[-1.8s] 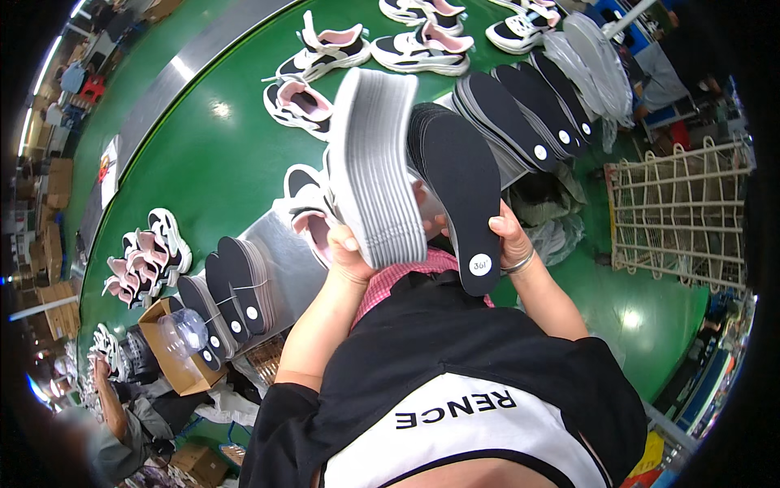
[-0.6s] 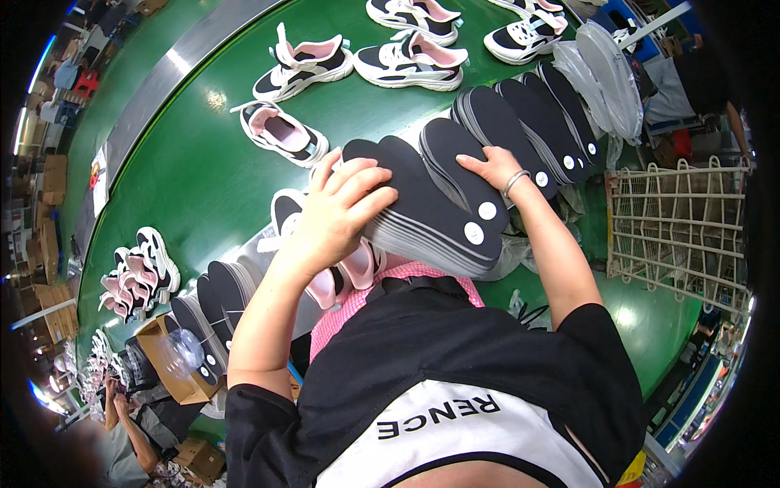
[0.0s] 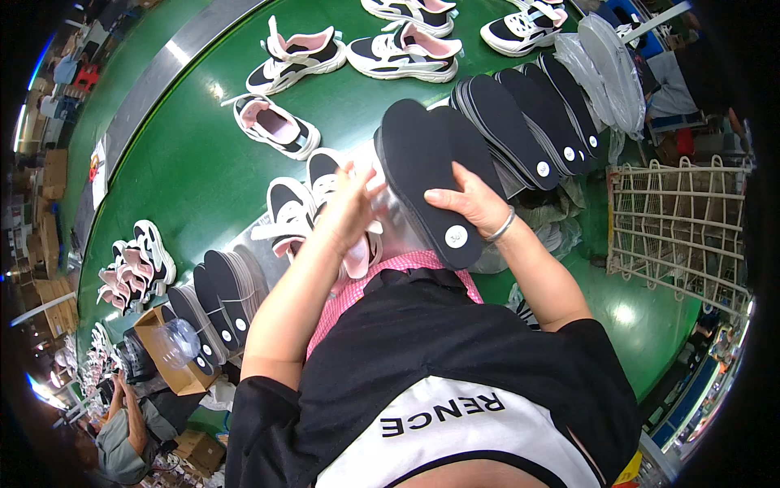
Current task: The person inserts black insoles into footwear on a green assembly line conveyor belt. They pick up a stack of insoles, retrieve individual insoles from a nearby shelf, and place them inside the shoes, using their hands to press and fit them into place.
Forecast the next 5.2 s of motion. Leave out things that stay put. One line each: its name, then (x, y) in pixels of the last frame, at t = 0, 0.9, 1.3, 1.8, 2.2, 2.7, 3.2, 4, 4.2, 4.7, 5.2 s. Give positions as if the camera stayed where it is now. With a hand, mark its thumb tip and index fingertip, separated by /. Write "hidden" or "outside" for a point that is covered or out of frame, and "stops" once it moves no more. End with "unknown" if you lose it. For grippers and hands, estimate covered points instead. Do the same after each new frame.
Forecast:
stack of black insoles: (423, 181) (418, 164) (424, 164) (432, 173) (433, 155) stops
black and white sneaker: (290, 222) (290, 222) (290, 222) (290, 222) (301, 220) (272, 216) (273, 213) (267, 214) (265, 212) (256, 159) (261, 132)
black and white sneaker: (339, 205) (339, 205) (339, 205) (339, 205) (350, 204) (317, 223) (321, 215) (320, 220) (320, 217) (314, 154) (300, 102)
black and white sneaker: (277, 126) (277, 126) (277, 126) (277, 126) (277, 126) (277, 126) (277, 126) (360, 51) (361, 44) (354, 47) (354, 47)
black and white sneaker: (296, 61) (296, 61) (296, 61) (296, 61) (296, 61) (296, 61) (287, 66) (388, 20) (399, 23) (389, 26) (389, 26)
left hand: (369, 158)/(364, 160) (390, 133)/(389, 141) (392, 136)/(398, 142) (426, 168)/(392, 158) (346, 254)/(323, 237) (317, 250)/(296, 224) (315, 252)/(290, 235) (304, 256)/(272, 239) (308, 245)/(272, 229) (293, 170)/(267, 150) (260, 130)/(241, 130)
right hand: (428, 195)/(421, 171) (466, 179)/(477, 141) (465, 184)/(478, 139) (473, 185)/(482, 138) (381, 236)/(380, 196) (352, 189)/(341, 173) (284, 90)/(291, 78) (385, 35)/(387, 32) (366, 47)/(378, 33) (452, 188)/(468, 163) (464, 181)/(479, 166)

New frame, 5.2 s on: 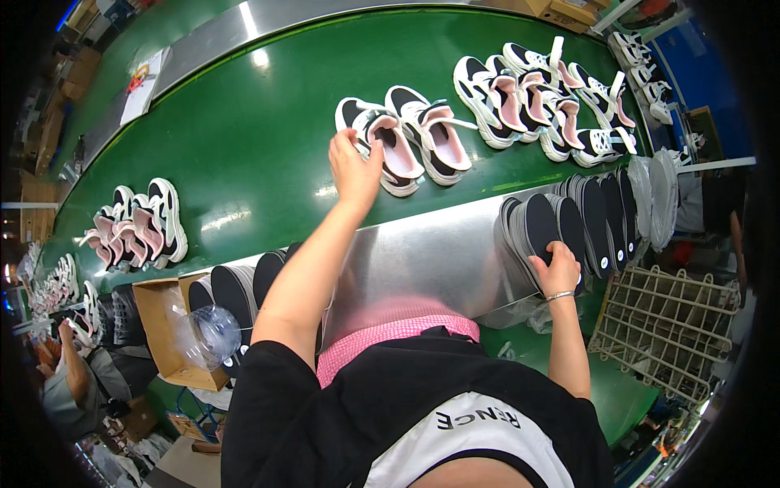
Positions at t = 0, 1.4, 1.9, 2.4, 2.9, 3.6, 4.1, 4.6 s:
black and white sneaker: (380, 146) (376, 163) (375, 162) (382, 166) (337, 161) stops
black insole: (544, 232) (397, 163) (396, 160) (400, 171) (340, 170) stops
black insole: hidden hidden hidden hidden hidden (570, 210) (450, 159) (446, 159)
left hand: (379, 143)/(354, 132) (383, 170)/(370, 144) (383, 167)/(373, 146) (383, 166)/(377, 148) (320, 145)/(317, 136) (431, 121)/(419, 100) (435, 128)/(422, 123) (424, 134)/(412, 126)
right hand: (535, 260)/(550, 251) (399, 184)/(401, 183) (401, 186)/(392, 179) (425, 208)/(421, 206) (515, 195)/(513, 173) (574, 218)/(573, 222) (448, 170)/(453, 166) (460, 178)/(459, 176)

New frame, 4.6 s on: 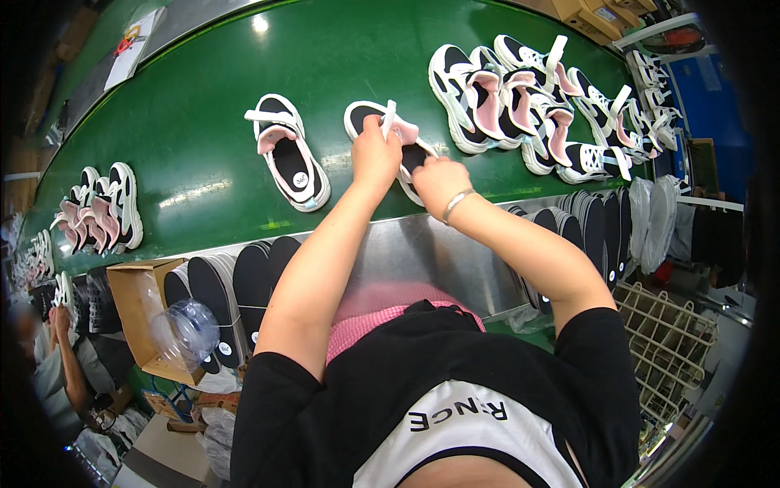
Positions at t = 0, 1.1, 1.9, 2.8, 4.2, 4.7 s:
black and white sneaker: (392, 146) (396, 151) (396, 154) (330, 126) stops
black and white sneaker: (463, 98) (463, 98) (463, 98) (431, 137) stops
black and white sneaker: (502, 98) (502, 98) (511, 93) (486, 113) stops
black insole: (414, 160) (413, 156) (404, 172) (330, 131) stops
left hand: (391, 131)/(380, 120) (389, 131)/(378, 123) (361, 146)/(354, 131) (440, 149)/(408, 132) (433, 141)/(445, 125) (429, 144)/(432, 122)
right hand: (427, 183)/(427, 180) (416, 178)/(414, 171) (505, 136)/(507, 117) (519, 187)/(522, 162) (455, 161)/(454, 155) (470, 176)/(469, 170)

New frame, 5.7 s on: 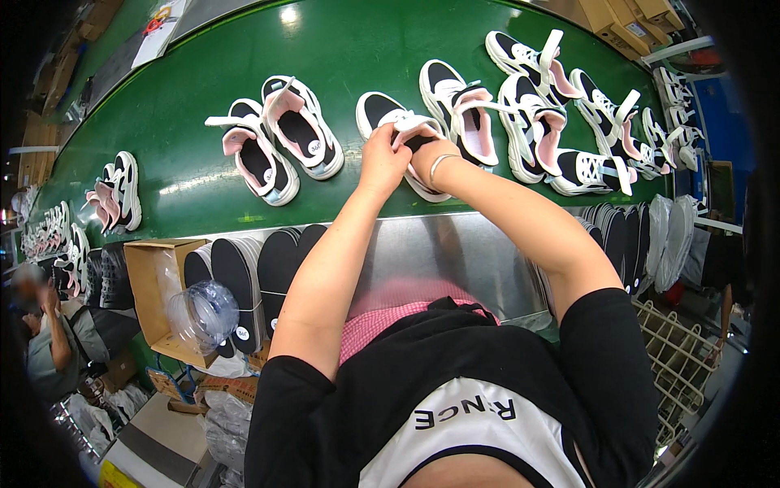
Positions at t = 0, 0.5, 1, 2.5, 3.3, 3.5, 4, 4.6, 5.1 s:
black and white sneaker: (400, 143) (404, 142) (412, 149) (375, 122) stops
black and white sneaker: (459, 113) (459, 113) (459, 113) (459, 113) (459, 113) (456, 122) (465, 139) (462, 142) (452, 141)
black insole: (418, 145) (422, 150) (423, 160) (382, 133) stops
black insole: hidden hidden hidden hidden (613, 229) (619, 239) (525, 195) (477, 154) (462, 146)
left hand: (402, 145)/(399, 125) (406, 130)/(405, 128) (397, 112)/(406, 129) (445, 233)/(446, 227) (470, 137)/(450, 92) (468, 101)/(463, 65) (473, 114)/(459, 106) (465, 119)/(454, 114) (460, 120)/(446, 115)
right hand: (424, 176)/(422, 166) (435, 194)/(435, 186) (414, 130)/(414, 124) (531, 231)/(531, 209) (610, 256)/(623, 252) (610, 261)/(623, 258) (534, 191)/(536, 201) (513, 178)/(513, 173) (476, 164)/(462, 153)

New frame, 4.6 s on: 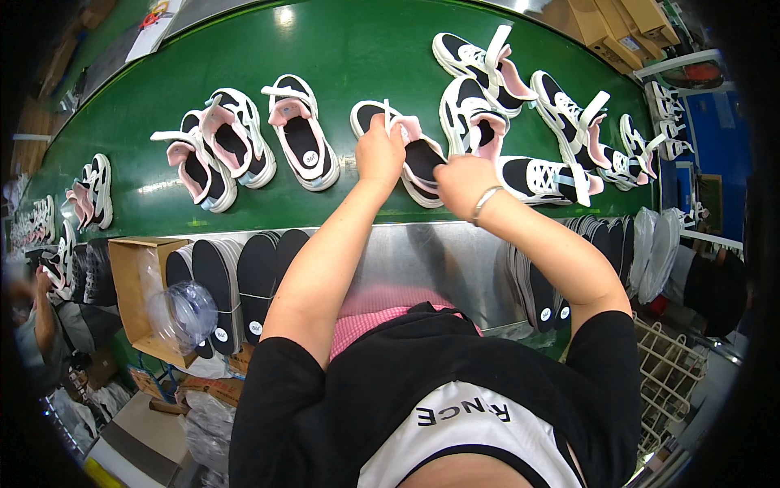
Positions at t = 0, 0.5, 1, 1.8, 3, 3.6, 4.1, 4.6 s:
black and white sneaker: (400, 150) (396, 149) (396, 150) (399, 150) (425, 152) (428, 153) (412, 155) (408, 153)
left hand: (397, 125)/(388, 121) (393, 127)/(382, 122) (398, 130)/(385, 124) (389, 119)/(392, 130) (444, 139)/(410, 112) (175, 332)/(151, 330) (415, 159)/(382, 140) (408, 169)/(399, 151)
right hand: (448, 187)/(449, 182) (417, 173)/(406, 161) (412, 173)/(409, 164) (429, 190)/(424, 177) (484, 174)/(487, 173) (483, 177)/(483, 157) (492, 158)/(485, 147) (450, 211)/(432, 194)

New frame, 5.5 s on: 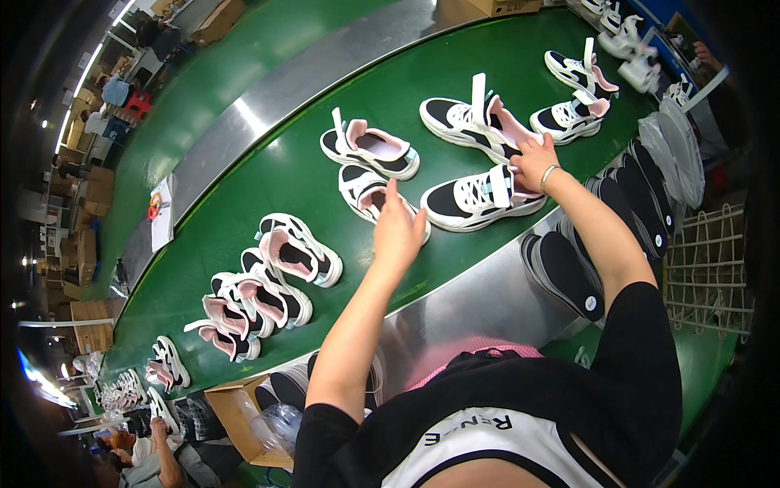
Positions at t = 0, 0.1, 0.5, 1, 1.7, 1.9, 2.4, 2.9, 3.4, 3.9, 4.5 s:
black and white sneaker: (375, 201) (373, 201) (377, 192) (393, 215) (399, 229) (396, 234) (396, 234) (395, 234) (398, 239) (372, 248) (359, 251)
black and white sneaker: (369, 148) (369, 148) (373, 147) (418, 184) (418, 184) (418, 184) (418, 184) (418, 184) (418, 184) (418, 184) (429, 192)
black and white sneaker: (483, 199) (480, 192) (492, 158) (485, 161) stops
black and white sneaker: (481, 127) (479, 122) (515, 115) (511, 122) stops
black insole: hidden hidden hidden (562, 253) (418, 236) (408, 239) (410, 233) (410, 230) (415, 241) (377, 259) (364, 261)
left hand: (421, 213)/(389, 182) (418, 192)/(379, 160) (405, 165)/(390, 157) (436, 232)/(430, 220) (388, 211)/(386, 217) (385, 219)/(382, 224) (403, 239)/(394, 223) (398, 243)/(388, 230) (398, 242)/(389, 229) (354, 255)/(353, 238) (478, 230)/(466, 218)
right hand: (518, 181)/(517, 165) (509, 169)/(516, 163) (520, 168)/(529, 161) (562, 286)/(572, 261) (432, 250)/(430, 245) (422, 253)/(422, 244) (427, 254)/(427, 253) (422, 257)/(424, 254) (446, 274)/(449, 268) (429, 297)/(411, 275) (615, 243)/(629, 230)

